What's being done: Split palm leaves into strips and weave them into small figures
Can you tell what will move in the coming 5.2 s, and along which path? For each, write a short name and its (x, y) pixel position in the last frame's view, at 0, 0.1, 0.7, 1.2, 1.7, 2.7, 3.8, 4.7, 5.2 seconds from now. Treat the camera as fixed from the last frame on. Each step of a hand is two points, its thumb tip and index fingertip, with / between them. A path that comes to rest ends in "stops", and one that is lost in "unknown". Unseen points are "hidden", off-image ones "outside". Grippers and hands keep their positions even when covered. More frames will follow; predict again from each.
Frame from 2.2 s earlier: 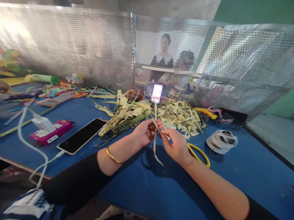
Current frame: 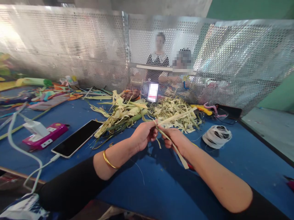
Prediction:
pale green palm leaf strip weaving: (158, 125) (156, 125) (156, 125) (162, 124) (163, 126) (159, 126) (165, 128) (162, 127) (161, 126)
left hand: (157, 121)/(159, 128) (153, 119)/(156, 125) (157, 122)/(155, 130) (160, 125)/(160, 131) (164, 130)/(164, 130) (160, 125)/(160, 126) (167, 130)/(166, 132) (161, 126)/(156, 124) (160, 127)/(157, 125)
right hand: (158, 127)/(162, 134) (160, 126)/(161, 131) (160, 130)/(156, 131) (162, 124)/(167, 130) (163, 124)/(167, 130) (162, 126)/(164, 129) (164, 127)/(167, 131) (167, 129)/(164, 128) (166, 122)/(169, 129)

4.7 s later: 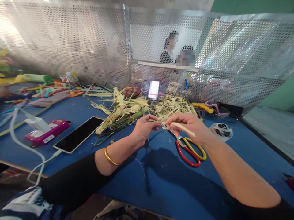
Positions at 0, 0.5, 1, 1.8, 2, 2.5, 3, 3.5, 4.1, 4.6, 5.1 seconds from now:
pale green palm leaf strip weaving: (163, 123) (162, 123) (164, 124) (167, 129) (171, 138) (170, 139) (167, 129) (160, 123) (157, 129) (160, 121) (162, 121)
left hand: (162, 123)/(158, 121) (162, 124)/(158, 122) (163, 125)/(160, 124) (169, 137)/(170, 137) (172, 143)/(173, 143) (172, 144)/(172, 145) (170, 133)/(168, 137) (163, 125)/(163, 125) (162, 123)/(161, 123) (161, 119)/(161, 121) (164, 121)/(161, 124)
right hand: (169, 125)/(165, 125) (168, 119)/(171, 126) (164, 126)/(169, 132) (167, 122)/(170, 127) (171, 118)/(171, 122) (178, 110)/(176, 113) (168, 125)/(167, 126) (157, 135)/(155, 135) (154, 142)/(154, 145) (167, 126)/(164, 121) (164, 123)/(168, 131)

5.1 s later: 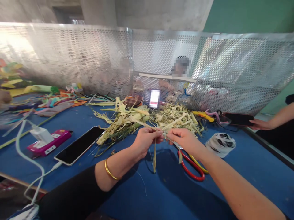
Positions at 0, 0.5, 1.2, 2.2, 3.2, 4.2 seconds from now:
pale green palm leaf strip weaving: (164, 131) (167, 137) (163, 134) (165, 135) (169, 137) (166, 138)
left hand: (165, 131)/(162, 134) (169, 141)/(168, 145) (165, 133)/(162, 137) (167, 140)/(167, 137) (169, 137)/(169, 140) (171, 142)/(169, 144)
right hand: (165, 134)/(169, 141) (166, 129)/(168, 135) (164, 141)/(168, 146) (166, 130)/(170, 137) (168, 129)/(173, 138) (164, 131)/(169, 139)

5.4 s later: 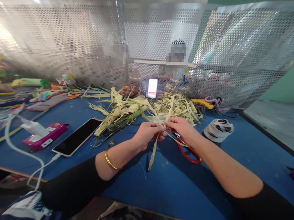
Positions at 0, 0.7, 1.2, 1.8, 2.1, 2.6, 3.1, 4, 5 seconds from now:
pale green palm leaf strip weaving: (164, 126) (161, 125) (163, 120) (157, 121) (155, 118) (163, 118) (163, 121) (161, 121) (164, 126)
left hand: (168, 127)/(165, 131) (166, 135)/(168, 137) (163, 121)/(163, 124) (161, 122)/(158, 122) (159, 117)/(155, 118) (163, 120)/(164, 120) (162, 119)/(164, 122) (160, 118)/(160, 121) (165, 128)/(163, 131)
right hand: (162, 123)/(167, 127) (161, 124)/(163, 127) (178, 109)/(174, 111) (158, 134)/(153, 135) (161, 126)/(156, 127) (166, 115)/(167, 119) (166, 116)/(167, 120) (161, 124)/(165, 131) (169, 114)/(170, 120)

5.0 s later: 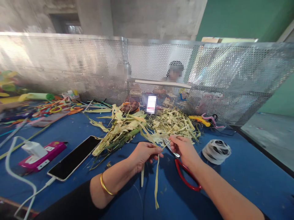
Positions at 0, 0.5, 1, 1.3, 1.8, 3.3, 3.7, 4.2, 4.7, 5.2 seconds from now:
pale green palm leaf strip weaving: (163, 147) (162, 156) (165, 169) (162, 159) (152, 146) (160, 146) (157, 143) (161, 143) (164, 147) (160, 141)
left hand: (164, 150)/(162, 152) (165, 158)/(165, 162) (169, 170)/(168, 175) (166, 154)/(166, 165) (153, 141)/(158, 141) (160, 145)/(163, 146) (156, 139)/(157, 140) (162, 144)/(159, 146) (166, 152)/(165, 153) (159, 143)/(159, 143)
right hand: (168, 135)/(169, 140) (172, 136)/(172, 135) (168, 136)/(172, 143) (170, 137)/(172, 141) (159, 156)/(157, 159) (164, 144)/(165, 146) (161, 149)/(161, 150) (164, 145)/(161, 147) (166, 145)/(167, 149) (172, 149)/(165, 150)

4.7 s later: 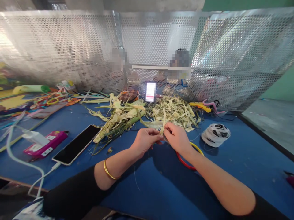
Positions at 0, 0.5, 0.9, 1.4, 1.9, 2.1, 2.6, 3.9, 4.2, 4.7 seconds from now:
pale green palm leaf strip weaving: (162, 133) (158, 127) (159, 126) (156, 127) (161, 129) (161, 132) (161, 132) (168, 151) (169, 150) (161, 131)
left hand: (164, 137)/(163, 138) (157, 129)/(157, 129) (158, 129)/(158, 130) (157, 127)/(156, 128) (159, 130)/(156, 129) (160, 132)/(156, 131) (161, 136)/(159, 135) (171, 156)/(171, 159) (173, 156)/(171, 159) (163, 132)/(161, 136)
right hand: (165, 130)/(165, 135) (170, 134)/(163, 134) (169, 121)/(166, 123) (172, 117)/(171, 119) (162, 129)/(166, 135) (161, 130)/(164, 137) (162, 135)/(159, 134) (172, 117)/(171, 123) (168, 119)/(167, 124) (166, 131)/(166, 129)

